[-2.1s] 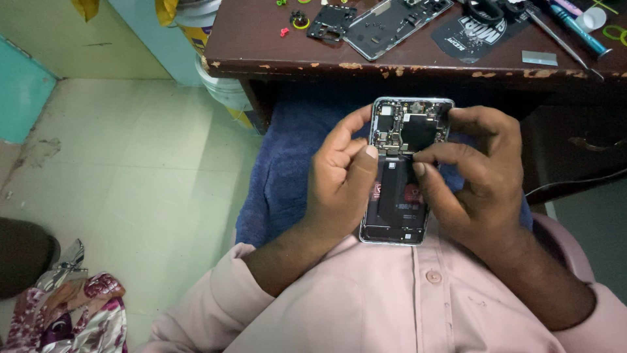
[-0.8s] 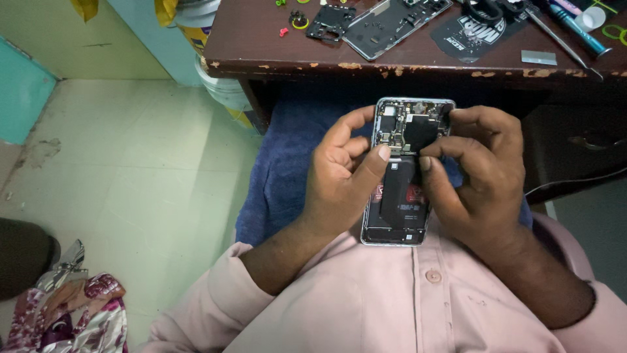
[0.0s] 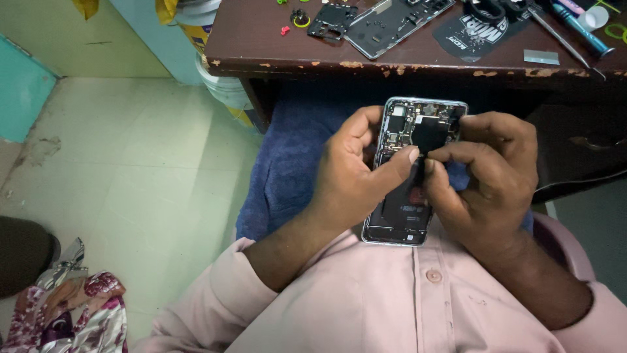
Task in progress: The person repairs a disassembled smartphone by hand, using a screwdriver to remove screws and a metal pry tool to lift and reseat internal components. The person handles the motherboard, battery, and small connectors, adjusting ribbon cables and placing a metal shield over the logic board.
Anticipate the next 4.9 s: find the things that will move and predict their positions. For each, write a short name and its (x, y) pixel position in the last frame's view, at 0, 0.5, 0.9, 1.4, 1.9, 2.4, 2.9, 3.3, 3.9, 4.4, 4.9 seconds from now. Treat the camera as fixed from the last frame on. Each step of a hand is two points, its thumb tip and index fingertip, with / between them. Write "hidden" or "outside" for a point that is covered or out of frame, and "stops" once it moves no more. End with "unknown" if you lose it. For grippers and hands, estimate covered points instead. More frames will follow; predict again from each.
left hand: (414, 152)/(406, 121) (423, 151)/(407, 124) (418, 151)/(401, 124) (421, 155)/(405, 129) (422, 155)/(403, 132) (427, 157)/(406, 131) (423, 156)/(403, 133) (422, 157)/(402, 131) (416, 153)/(400, 127) (421, 155)/(405, 133) (418, 154)/(401, 138)
right hand: (433, 161)/(441, 155) (438, 161)/(448, 154) (444, 154)/(462, 138) (438, 157)/(465, 140) (438, 157)/(466, 142) (439, 156)/(475, 123) (442, 160)/(434, 138) (440, 171)/(426, 143) (453, 161)/(475, 128) (435, 170)/(438, 154) (441, 168)/(442, 157)

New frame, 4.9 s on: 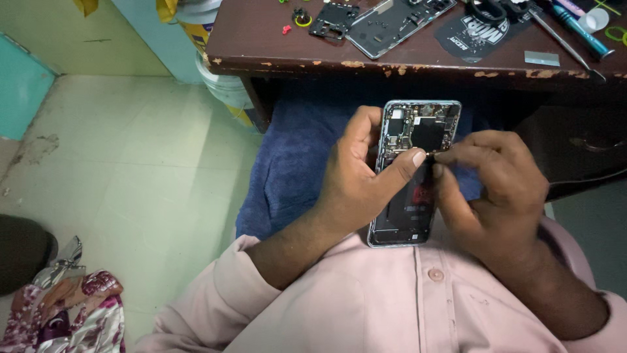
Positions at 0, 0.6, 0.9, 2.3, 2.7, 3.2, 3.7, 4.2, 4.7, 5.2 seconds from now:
opened smartphone with exposed motherboard and battery: (411, 172) (414, 173) (416, 175) (417, 172) (416, 174) (404, 170) stops
left hand: (421, 154)/(403, 139) (423, 158)/(408, 134) (427, 159)/(411, 138) (427, 159)/(414, 135) (425, 158)/(412, 135) (393, 139)/(396, 126) (400, 147)/(397, 120) (402, 151)/(402, 130) (403, 155)/(405, 136) (405, 157)/(405, 138)
right hand: (442, 168)/(443, 158) (437, 160)/(422, 143) (435, 160)/(419, 145) (436, 163)/(423, 145) (436, 161)/(420, 144) (446, 160)/(427, 141) (440, 154)/(431, 145) (451, 162)/(450, 143) (439, 163)/(444, 158) (437, 166)/(444, 159)

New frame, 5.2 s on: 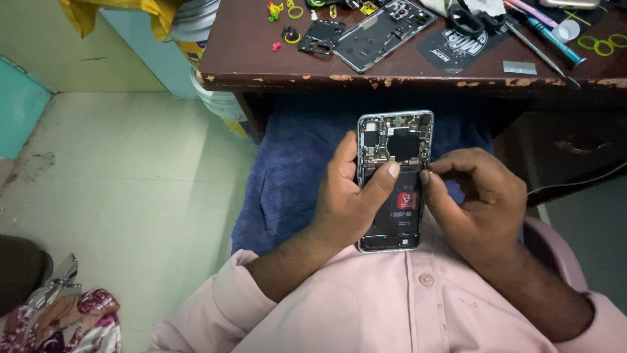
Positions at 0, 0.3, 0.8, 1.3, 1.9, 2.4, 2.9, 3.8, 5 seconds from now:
right hand: (427, 175)/(434, 168) (428, 170)/(431, 165) (436, 165)/(437, 155) (440, 176)/(434, 151) (435, 178)/(438, 149) (438, 163)/(433, 156) (435, 164)/(433, 158) (427, 164)/(424, 155) (434, 170)/(433, 152)

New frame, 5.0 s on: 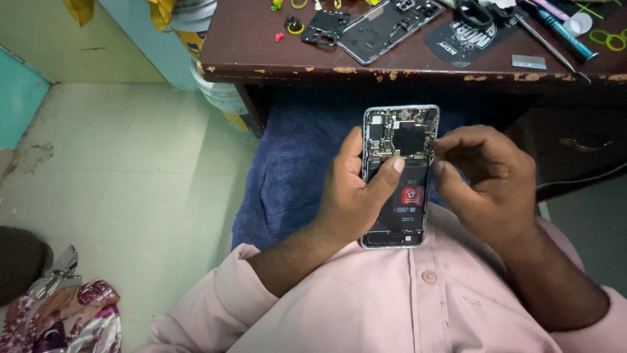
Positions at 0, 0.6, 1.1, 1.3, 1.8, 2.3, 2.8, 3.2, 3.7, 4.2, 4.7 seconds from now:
right hand: (440, 165)/(440, 147) (425, 157)/(443, 137) (434, 163)/(448, 144) (438, 165)/(442, 148) (430, 171)/(439, 162) (437, 157)/(440, 153) (436, 154)/(438, 155) (437, 155)/(441, 156) (438, 152)/(447, 155) (438, 155)/(443, 154) (436, 154)/(444, 146)

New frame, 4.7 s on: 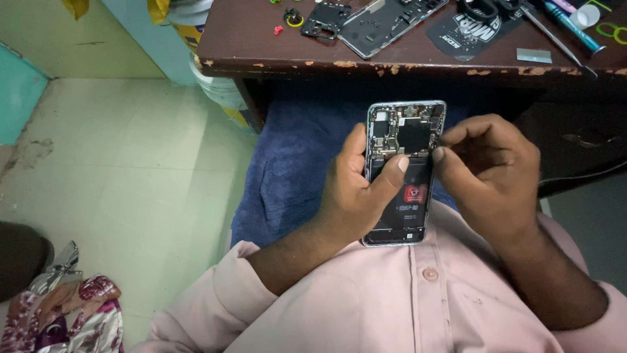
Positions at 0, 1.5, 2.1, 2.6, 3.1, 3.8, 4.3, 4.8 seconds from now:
left hand: (404, 162)/(403, 145) (413, 170)/(406, 151) (413, 171)/(407, 155) (408, 167)/(404, 151) (406, 165)/(402, 149) (404, 160)/(391, 124) (417, 161)/(417, 148) (423, 168)/(418, 148)
right hand: (438, 150)/(446, 142) (444, 145)/(439, 134) (444, 149)/(439, 147) (460, 152)/(442, 139) (445, 161)/(434, 147) (436, 151)/(430, 152) (436, 153)/(432, 154) (438, 157)/(430, 158)

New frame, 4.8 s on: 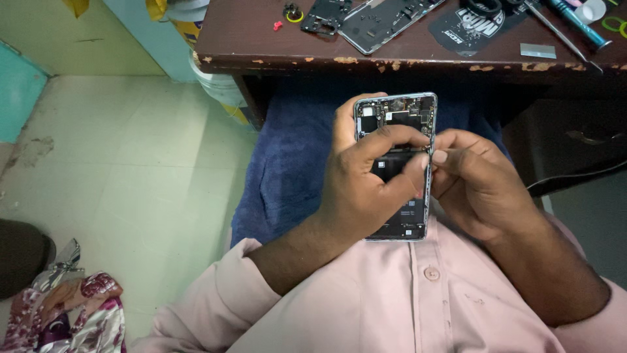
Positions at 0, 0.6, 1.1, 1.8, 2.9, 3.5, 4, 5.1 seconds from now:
small flat metal blade: (538, 51) (538, 51) (538, 51) (538, 51) (538, 51) (538, 51) (538, 51) (442, 147)
left hand: (424, 164)/(419, 144) (412, 158)/(407, 129) (409, 160)/(391, 118) (420, 166)/(407, 123) (416, 161)/(406, 118) (405, 158)/(397, 117) (412, 156)/(401, 113) (417, 168)/(407, 125)
right hand: (439, 153)/(431, 154) (438, 152)/(430, 149) (438, 154)/(428, 142) (439, 155)/(444, 143) (437, 161)/(441, 131) (469, 112)/(476, 114) (549, 79)/(557, 51) (452, 155)/(444, 146)

